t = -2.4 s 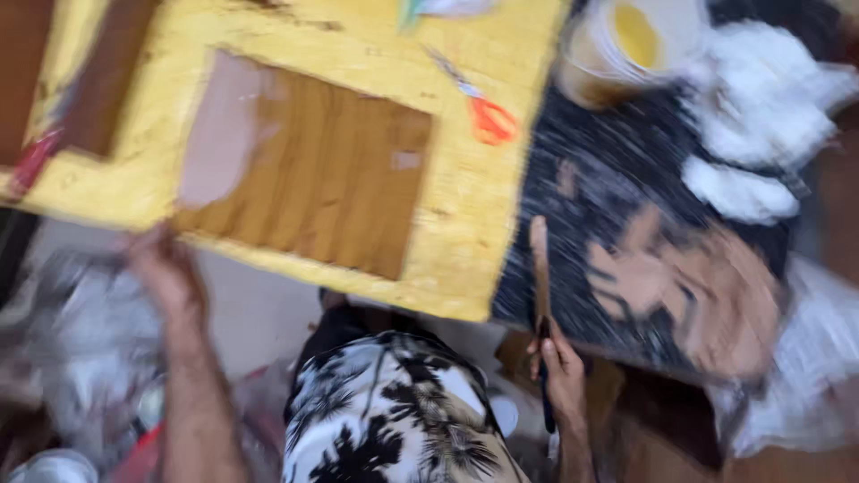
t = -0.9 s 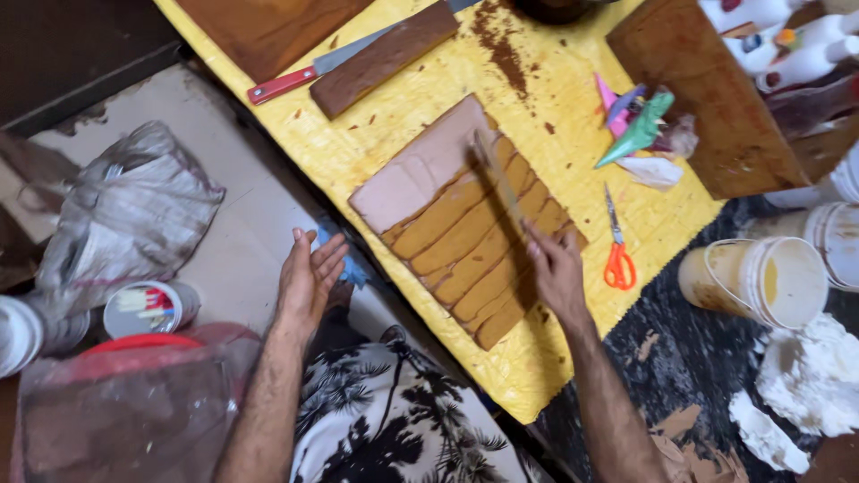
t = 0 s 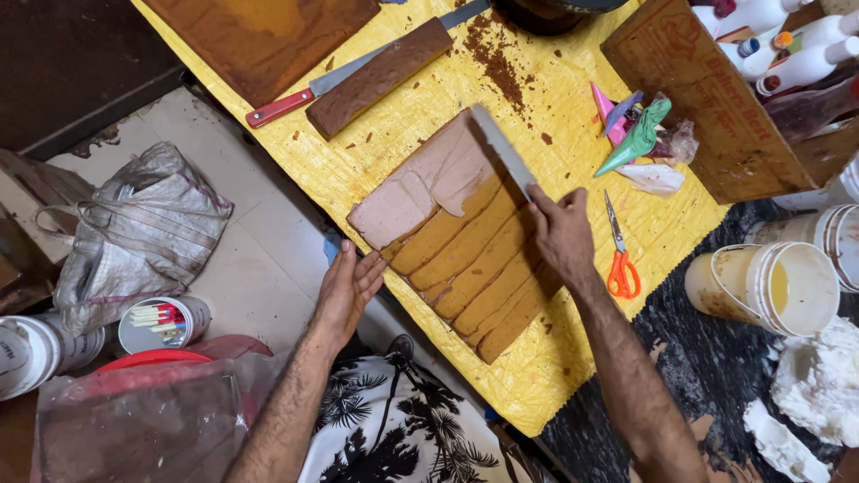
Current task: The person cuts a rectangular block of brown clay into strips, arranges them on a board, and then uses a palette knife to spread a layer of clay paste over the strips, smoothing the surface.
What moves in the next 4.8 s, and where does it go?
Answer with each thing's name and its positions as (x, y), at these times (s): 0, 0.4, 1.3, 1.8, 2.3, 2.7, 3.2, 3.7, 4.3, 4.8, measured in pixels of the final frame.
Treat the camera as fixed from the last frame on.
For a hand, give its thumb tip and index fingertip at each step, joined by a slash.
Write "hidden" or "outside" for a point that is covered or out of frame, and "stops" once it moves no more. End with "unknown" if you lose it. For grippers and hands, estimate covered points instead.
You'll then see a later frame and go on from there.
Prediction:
blue-handled palette knife: (526, 182) (458, 276) outside (577, 338) (535, 220) (526, 252) (491, 282) (508, 255) (455, 299) outside
left hand: (345, 243)/(350, 243) (326, 240)/(347, 237) (354, 197)/(345, 211) (378, 235)/(391, 231) (367, 245)/(380, 259) (366, 249)/(381, 245) (349, 245)/(364, 253) (341, 251)/(358, 258) (343, 251)/(382, 259) (379, 237)/(390, 238)
right hand: (530, 206)/(529, 185) (467, 299)/(458, 281) outside (585, 384)/(585, 358) (536, 247)/(537, 227) (521, 284)/(514, 261) (484, 310)/(476, 283) (516, 282)/(501, 249) (479, 330)/(470, 306) outside

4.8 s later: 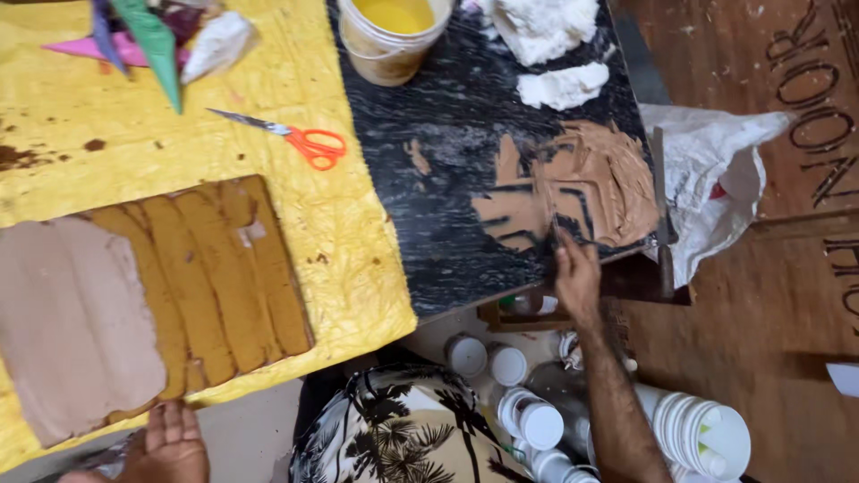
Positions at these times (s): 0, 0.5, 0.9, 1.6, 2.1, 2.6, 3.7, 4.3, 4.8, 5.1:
blue-handled palette knife: (556, 231) (484, 279) (234, 288) (242, 312) (231, 360) (195, 243) (280, 218) (591, 232) (492, 287) (530, 273)
left hand: (80, 467)/(143, 405) (74, 474)/(152, 416) outside/(144, 436) outside/(163, 446) outside/(154, 447) outside/(152, 449) outside/(173, 436) (191, 388)/(239, 379) (156, 416)/(232, 379) (134, 441)/(215, 401)
right hand: (557, 251)/(559, 232) (500, 288)/(484, 277) (287, 296)/(257, 284) (262, 315)/(252, 305) (271, 361)/(248, 352) (233, 262)/(194, 253) (315, 243)/(296, 205) (588, 256)/(596, 240) (501, 310)/(511, 303) (537, 305)/(536, 279)

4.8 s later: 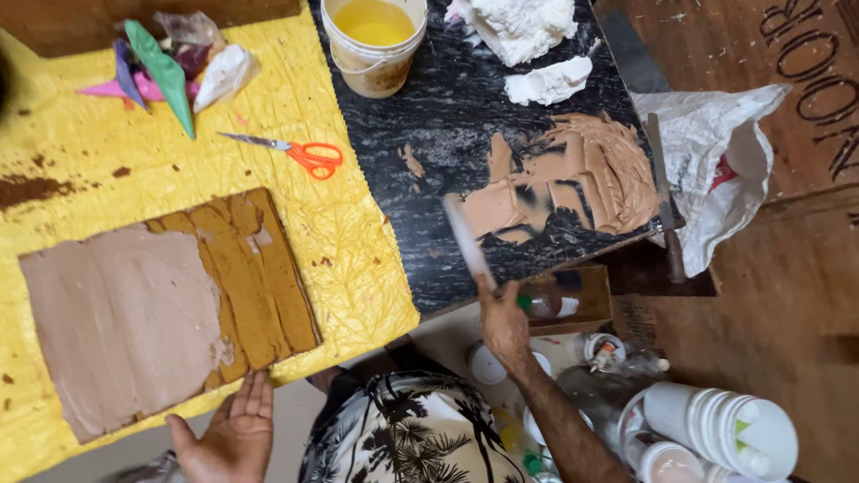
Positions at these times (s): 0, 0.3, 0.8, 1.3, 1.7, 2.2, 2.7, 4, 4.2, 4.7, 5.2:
blue-handled palette knife: (482, 271) (519, 253) (362, 264) (242, 256) (239, 244) (283, 357) (256, 349) (503, 278) (506, 290) (509, 267) (582, 232)
left hand: (162, 413)/(237, 379) (142, 436)/(222, 400) outside/(220, 429) outside/(220, 452) outside/(223, 452) outside/(209, 436) outside/(199, 433) (223, 418)/(246, 398) (228, 425)/(257, 402) (252, 409)/(276, 393) (254, 411)/(277, 393)
right hand: (492, 292)/(504, 284) (530, 284)/(526, 259) (397, 286)/(378, 270) (276, 261)/(257, 252) (273, 259)/(247, 253) (306, 361)/(278, 359) (287, 349)/(245, 354) (508, 324)/(520, 292) (516, 313)/(520, 289) (515, 282)/(518, 264) (578, 238)/(592, 217)

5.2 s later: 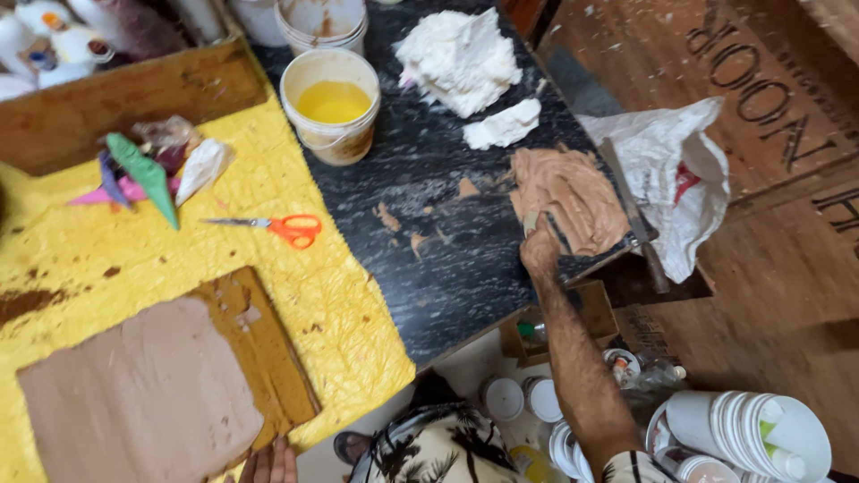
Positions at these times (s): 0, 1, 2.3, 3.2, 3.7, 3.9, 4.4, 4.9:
blue-handled palette knife: (532, 223) (463, 287) (413, 302) (261, 272) (304, 332) (263, 301) (318, 359) (236, 291)
left hand: (242, 451)/(264, 430) (226, 470)/(239, 448) (245, 459)/(250, 449) (266, 462)/(268, 452) (271, 460)/(265, 448) (269, 466)/(263, 450) outside/(255, 471) outside
right hand: (529, 229)/(538, 207) (477, 341)/(473, 303) (439, 315)/(423, 300) (292, 274)/(267, 273) (326, 326)/(302, 330) (297, 304)/(269, 309) (346, 340)/(315, 360) (271, 292)/(245, 289)

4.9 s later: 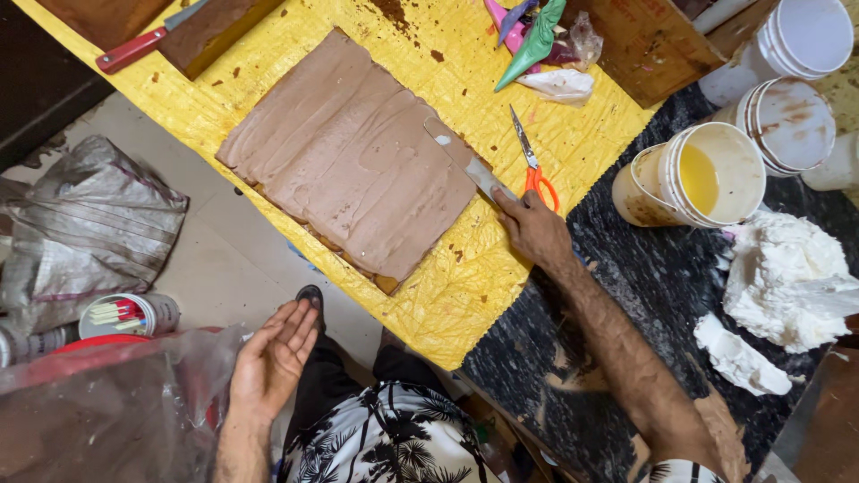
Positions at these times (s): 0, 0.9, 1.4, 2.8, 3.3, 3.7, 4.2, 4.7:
blue-handled palette knife: (490, 186) outside (570, 433) (444, 312) (515, 271) (443, 338) (345, 297) (360, 314)
left hand: (278, 324)/(298, 302) (367, 283)/(380, 287) (363, 298)/(375, 294) (306, 322)/(321, 301) (252, 276)/(266, 258) (219, 139)/(221, 117) (228, 157)/(261, 121) (219, 154)/(258, 117)
right hand: (497, 218)/(492, 193) outside (566, 456)/(574, 434) (458, 339)/(445, 315) (505, 309)/(515, 284) (412, 362)/(438, 350) (310, 314)/(334, 304) (304, 336)/(333, 322)

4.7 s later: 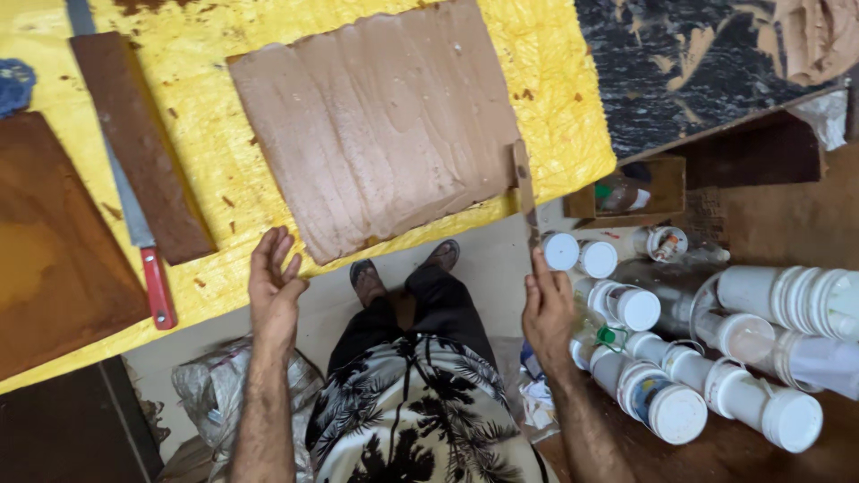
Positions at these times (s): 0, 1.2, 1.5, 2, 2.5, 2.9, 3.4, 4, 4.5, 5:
blue-handled palette knife: (532, 225) (462, 139) (482, 126) (330, 198) (562, 57) (328, 90) (531, 161) (390, 192) (357, 237) (394, 235)
left hand: (302, 286)/(275, 230) (286, 273)/(267, 242) (283, 279)/(259, 245) (289, 274)/(269, 241) (285, 277)/(269, 246) (288, 277)/(272, 246) (302, 278)/(283, 245) (312, 272)/(294, 236) (312, 267)/(296, 234) (308, 266)/(291, 231)
right hand: (522, 283)/(529, 252) (475, 192)/(474, 158) (485, 174)/(491, 148) (349, 234)/(335, 201) (553, 81)/(534, 48) (350, 118)/(319, 83) (517, 194)/(532, 177) (416, 233)/(403, 198) (404, 274)/(382, 241) (435, 286)/(426, 254)

